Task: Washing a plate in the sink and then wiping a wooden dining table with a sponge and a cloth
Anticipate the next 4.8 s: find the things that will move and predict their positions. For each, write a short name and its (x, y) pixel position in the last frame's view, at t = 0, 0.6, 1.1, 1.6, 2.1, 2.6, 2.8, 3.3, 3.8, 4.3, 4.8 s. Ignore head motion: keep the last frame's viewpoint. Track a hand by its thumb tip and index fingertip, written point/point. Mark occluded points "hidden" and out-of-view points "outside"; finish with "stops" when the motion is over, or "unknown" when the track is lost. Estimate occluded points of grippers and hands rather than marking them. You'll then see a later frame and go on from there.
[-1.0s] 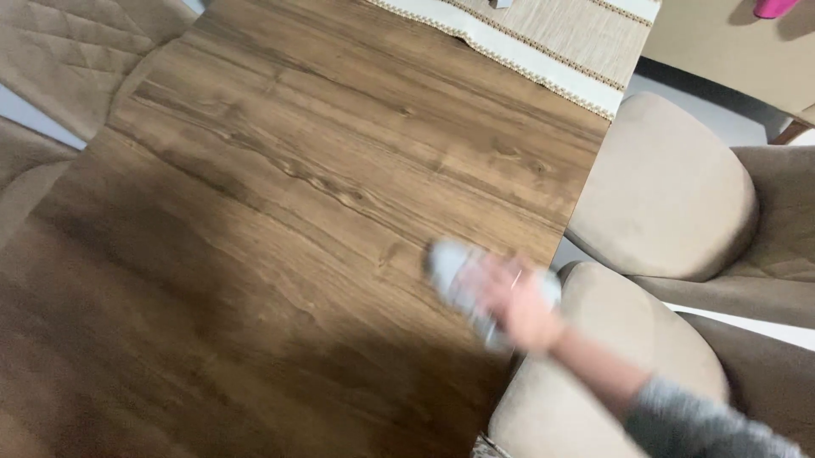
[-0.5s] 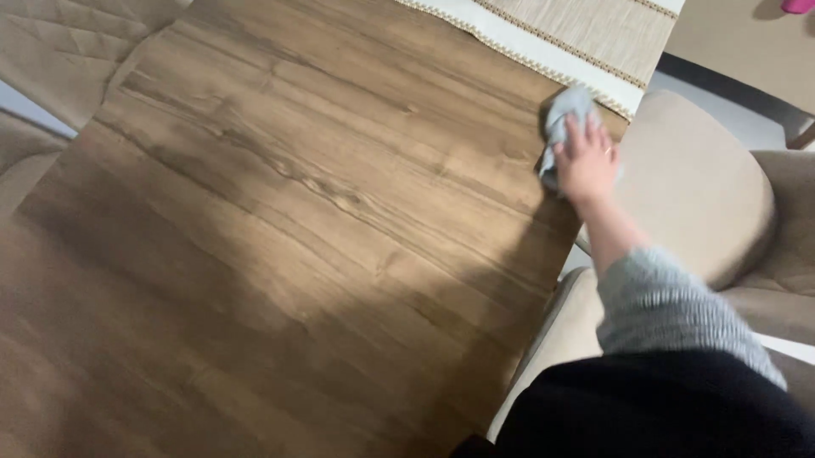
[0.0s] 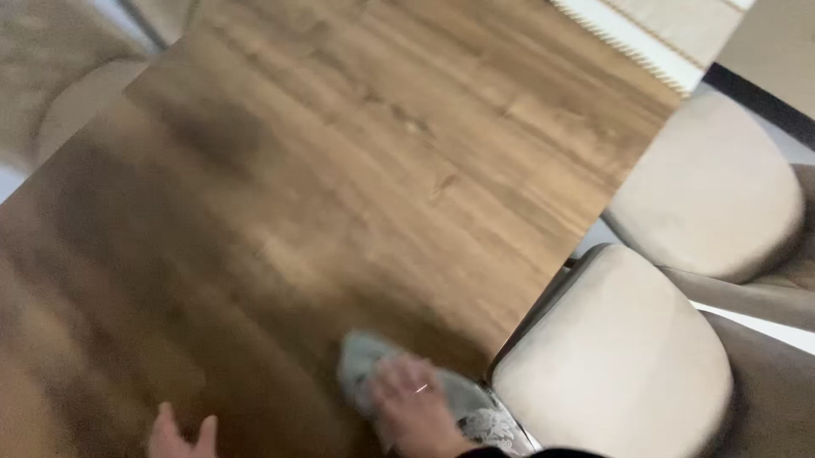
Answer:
light grey cloth: (388, 379) (439, 258) outside (317, 267) outside (194, 391) outside (188, 376) outside outside outside
right hand: (383, 410)/(369, 375) (420, 268)/(426, 231) outside (309, 279)/(294, 252) outside (185, 407)/(161, 390) outside (184, 387)/(156, 371) outside outside outside

